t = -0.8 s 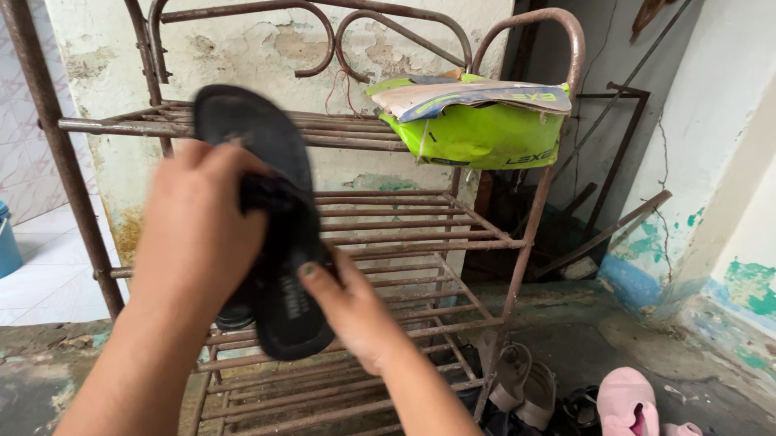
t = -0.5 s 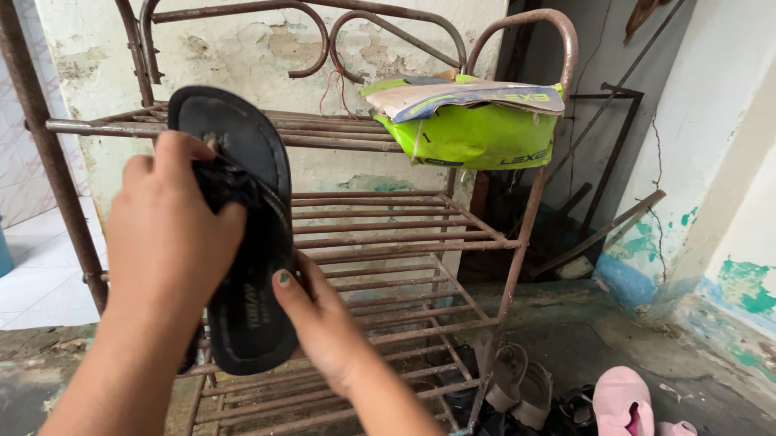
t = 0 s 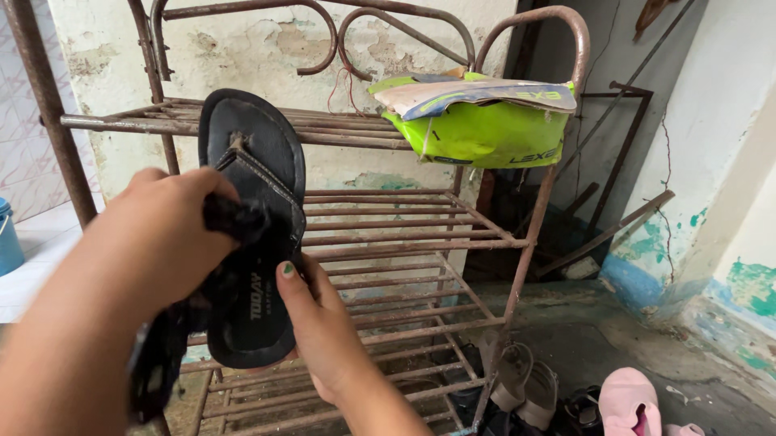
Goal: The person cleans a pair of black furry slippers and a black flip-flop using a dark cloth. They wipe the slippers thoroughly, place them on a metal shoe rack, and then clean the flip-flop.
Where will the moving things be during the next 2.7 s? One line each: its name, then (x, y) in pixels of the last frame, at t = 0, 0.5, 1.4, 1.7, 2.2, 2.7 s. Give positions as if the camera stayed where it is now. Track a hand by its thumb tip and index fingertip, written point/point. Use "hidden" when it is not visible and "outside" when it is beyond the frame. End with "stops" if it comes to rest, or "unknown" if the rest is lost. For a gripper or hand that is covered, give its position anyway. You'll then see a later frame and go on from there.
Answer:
black flip-flop: (255, 228) (290, 207) (279, 203) (283, 211) (301, 225) (342, 191)
dark cloth: (200, 272) (237, 232) (223, 247) (242, 316) (233, 211) (300, 290)
left hand: (225, 248)/(230, 203) (244, 172)/(210, 149) (234, 189)/(267, 197) (244, 185)/(290, 204) (273, 189)/(232, 184) (314, 287)/(337, 246)
right hand: (287, 259)/(276, 249) (321, 248)/(292, 243) (315, 249)/(286, 249) (309, 247)/(302, 236) (352, 251)/(279, 275) (386, 231)/(310, 246)

